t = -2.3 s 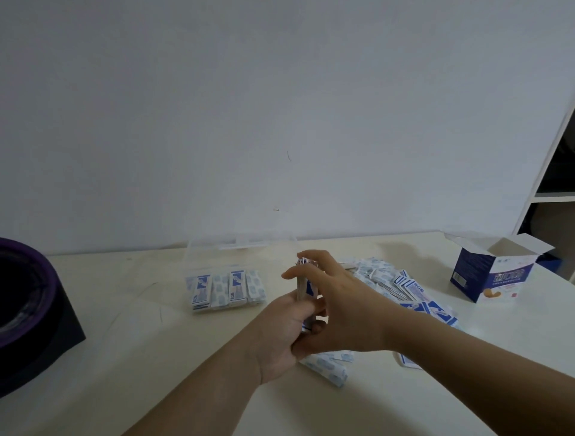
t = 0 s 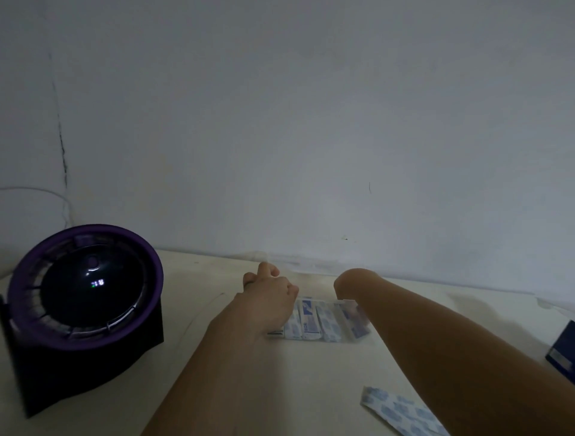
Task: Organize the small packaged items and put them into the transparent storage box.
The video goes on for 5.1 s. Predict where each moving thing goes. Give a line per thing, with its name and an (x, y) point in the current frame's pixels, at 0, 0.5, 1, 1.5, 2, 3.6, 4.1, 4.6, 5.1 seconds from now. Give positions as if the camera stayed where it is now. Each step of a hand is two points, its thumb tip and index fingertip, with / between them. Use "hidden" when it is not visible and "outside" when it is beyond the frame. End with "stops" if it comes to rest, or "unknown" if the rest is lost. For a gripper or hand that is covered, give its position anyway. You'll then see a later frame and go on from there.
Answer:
stack of pale patterned bandages: (404, 414) (404, 414) (404, 414) (408, 421) (399, 349) (403, 287) (391, 269) (348, 217) (358, 233)
left hand: (285, 285)/(291, 296) (282, 286)/(290, 293) (293, 281)/(289, 285) (290, 282)/(290, 288) (305, 273)/(305, 267) (405, 299)/(417, 273) (386, 282)/(404, 260) (347, 234)/(333, 191) (344, 227)/(349, 230)

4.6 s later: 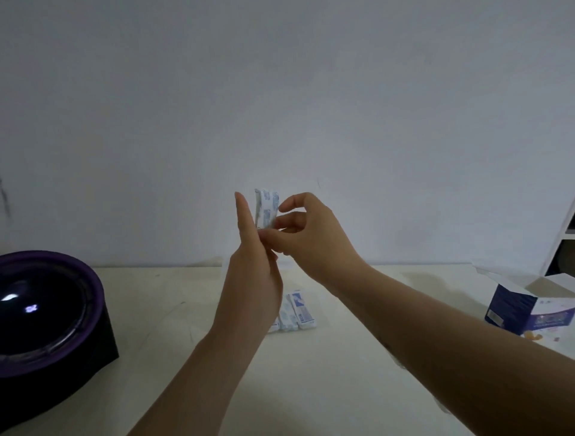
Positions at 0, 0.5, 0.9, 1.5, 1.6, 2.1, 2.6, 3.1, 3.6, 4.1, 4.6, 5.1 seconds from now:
stack of pale patterned bandages: (266, 216) (287, 228) (309, 257) (323, 302) (321, 307) stops
left hand: (269, 231)/(256, 192) (278, 224)/(284, 226) (302, 257)/(300, 261) (309, 294)/(299, 296) (309, 292)/(296, 293) (311, 292)/(296, 287) (312, 287)/(299, 292) (301, 300)/(300, 295) (318, 250)/(325, 251) (378, 352)/(388, 354) (379, 363)/(392, 368) (391, 363)/(401, 368)
right hand: (256, 229)/(276, 207) (284, 229)/(296, 221) (315, 252)/(316, 247) (321, 264)/(315, 257) (320, 265)/(315, 258) (317, 268)/(313, 259) (316, 269)/(313, 259) (317, 267)/(313, 259) (388, 295)/(382, 290) (482, 421)/(455, 378) (470, 420)/(455, 380) (468, 405)/(459, 377)

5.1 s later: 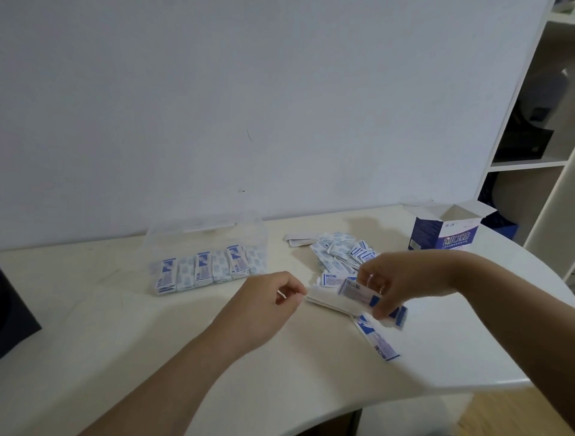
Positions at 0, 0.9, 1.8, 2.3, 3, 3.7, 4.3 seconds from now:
bunch of blue-and-white wrapped bandages: (373, 301) (262, 280) (241, 276) (243, 276) (252, 278) (225, 267) (222, 271)
left hand: (302, 293)/(310, 295) (271, 266)/(283, 257) (255, 265)/(266, 256) (259, 267)/(269, 257) (263, 255)/(273, 259) (239, 249)/(247, 244) (239, 256)/(245, 250)
right hand: (367, 317)/(360, 295) (353, 346)/(341, 321) (324, 348)/(325, 333) (327, 335)/(324, 327) (284, 257)/(291, 254) (283, 309)/(289, 290) (289, 308)/(308, 295)

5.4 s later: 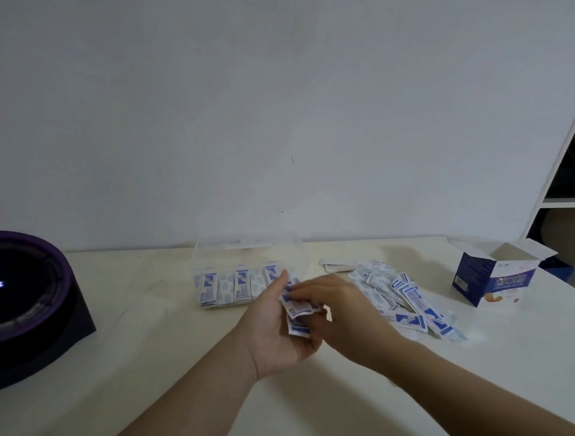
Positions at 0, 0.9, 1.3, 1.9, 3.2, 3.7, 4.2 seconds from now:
bunch of blue-and-white wrapped bandages: (297, 310) (313, 315) (285, 299) (285, 304) (299, 317) (300, 305) (295, 301)
bunch of pale patterned bandages: hidden (425, 375) (344, 347) (341, 352) stops
left hand: (294, 271)/(321, 288) (321, 295)/(342, 301) (299, 283)/(315, 290) (298, 285)/(309, 290) (321, 298)/(332, 304) (333, 308)/(330, 303) (316, 314)/(305, 316)
right hand: (304, 314)/(284, 293) (408, 377)/(397, 360) (347, 347)/(327, 353) (382, 310)/(408, 315) (367, 302)/(370, 300) (356, 288)/(355, 263) (356, 296)/(347, 302)

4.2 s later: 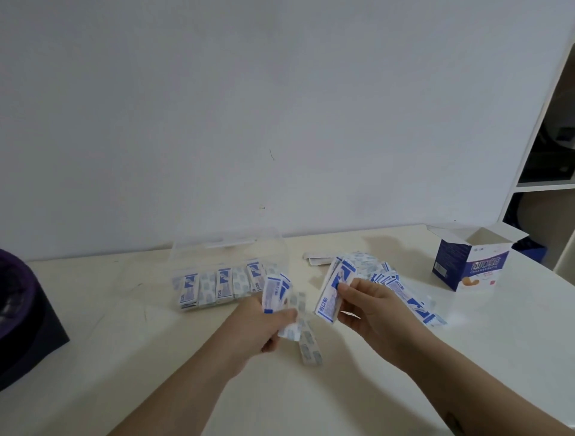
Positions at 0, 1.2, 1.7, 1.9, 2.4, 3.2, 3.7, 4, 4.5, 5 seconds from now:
bunch of blue-and-white wrapped bandages: (276, 297) (282, 311) (276, 311) (280, 314) (283, 309) (285, 310) (267, 288) (275, 311) (262, 302) (276, 319)
left hand: (297, 309)/(287, 311) (286, 280)/(298, 283) (281, 283)/(293, 298) (289, 298)/(294, 296) (300, 294)/(301, 289) (312, 324)/(304, 305) (291, 279)/(281, 292) (288, 277)/(304, 276) (272, 276)/(272, 288) (292, 280)/(297, 284)
right hand: (336, 287)/(327, 294) (369, 331)/(380, 320) (380, 331)/(381, 335) (354, 298)/(361, 303) (296, 320)/(291, 317) (320, 299)/(318, 312) (312, 305)/(320, 324) (282, 308)/(299, 329) (382, 339)/(392, 333) (334, 298)/(328, 305)

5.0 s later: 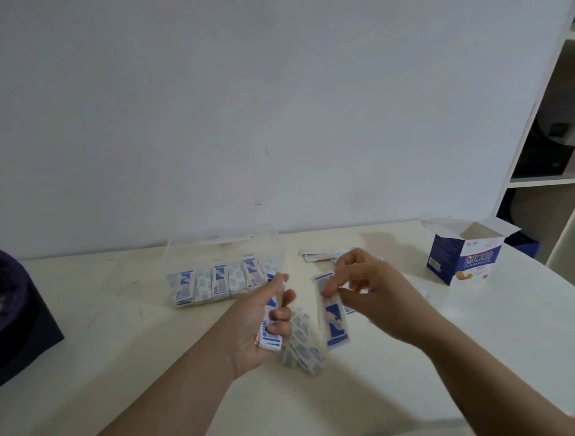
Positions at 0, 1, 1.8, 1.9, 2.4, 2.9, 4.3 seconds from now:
bunch of blue-and-white wrapped bandages: (271, 314) (288, 322) (272, 322) (275, 323) (282, 322) (283, 320) (250, 319)
bunch of pale patterned bandages: (304, 345) (304, 345) (304, 345) (304, 345) (304, 345) (304, 345) (309, 307)
left hand: (287, 275)/(292, 279) (304, 296)/(318, 286) (298, 331)/(273, 333) (300, 336)/(278, 328) (299, 337)/(283, 315) (299, 337)/(278, 318) (272, 307)/(271, 307)
right hand: (328, 292)/(322, 299) (271, 359)/(254, 279) (314, 319)/(330, 299) (315, 320)/(322, 294) (322, 313)/(323, 294) (319, 288)/(315, 257) (319, 305)/(330, 297)

